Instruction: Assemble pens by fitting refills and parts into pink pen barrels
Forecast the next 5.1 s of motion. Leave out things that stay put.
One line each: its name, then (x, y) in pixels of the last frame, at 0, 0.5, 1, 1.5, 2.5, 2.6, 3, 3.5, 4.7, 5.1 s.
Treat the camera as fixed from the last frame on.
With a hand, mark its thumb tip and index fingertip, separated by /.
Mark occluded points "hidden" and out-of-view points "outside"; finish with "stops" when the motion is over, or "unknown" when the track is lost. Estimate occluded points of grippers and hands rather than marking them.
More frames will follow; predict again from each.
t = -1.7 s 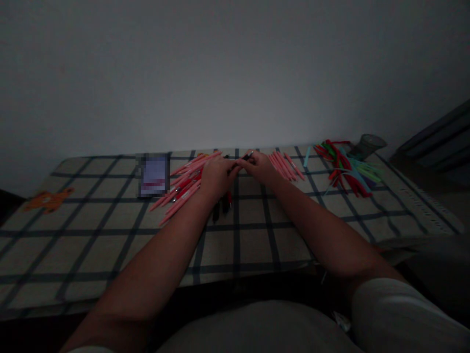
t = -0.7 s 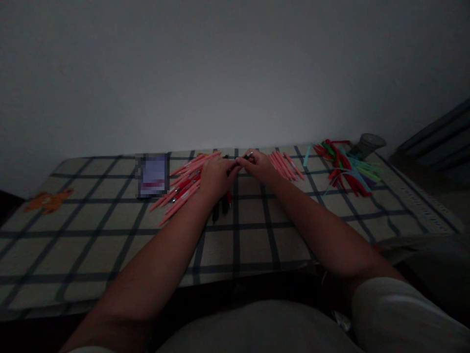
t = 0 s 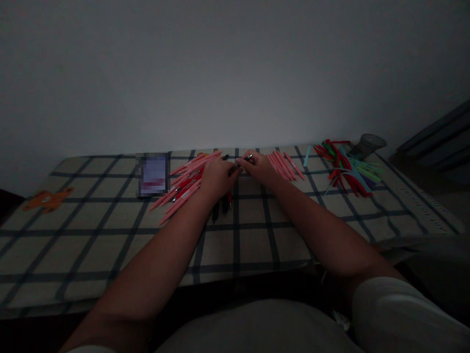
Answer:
black pen: (241, 162) (242, 161) (243, 159) (244, 156) (271, 138) (276, 140) (281, 151) (279, 164) stops
left hand: (239, 170)/(235, 174) (241, 168)/(234, 175) (240, 162)/(238, 168) (238, 160)/(236, 169) (238, 162)/(235, 170) (237, 162)/(234, 170) (233, 162)/(233, 169) (232, 162)/(233, 169) (220, 152)/(221, 159) (223, 154)/(222, 161)
right hand: (235, 161)/(241, 163) (236, 158)/(243, 162) (240, 152)/(245, 160) (242, 150)/(247, 159) (270, 131)/(270, 140) (274, 133)/(274, 140) (277, 148)/(278, 149) (272, 158)/(275, 156) (230, 184)/(227, 184) (229, 187)/(231, 185)

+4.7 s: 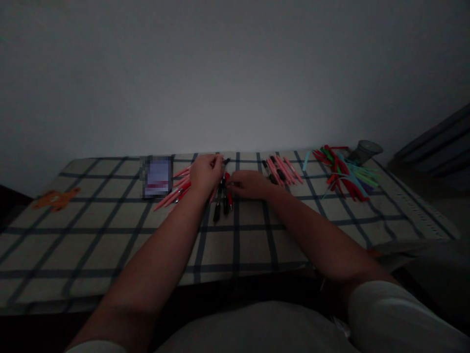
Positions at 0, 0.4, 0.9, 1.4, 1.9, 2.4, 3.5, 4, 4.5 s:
red pen: (229, 191) (230, 193) (238, 192) (236, 170) (236, 158) (236, 161) (237, 167) stops
left hand: (221, 156)/(223, 162) (225, 158)/(224, 165) (224, 158)/(224, 164) (229, 173)/(237, 165) (227, 164)/(228, 161) (228, 165)/(229, 163) (236, 171)/(238, 165) stops
right hand: (231, 187)/(228, 187) (230, 190)/(232, 188) (232, 186)/(236, 184) (237, 179)/(237, 174) (258, 143)/(254, 160) (250, 146)/(253, 165) (244, 155)/(250, 171) stops

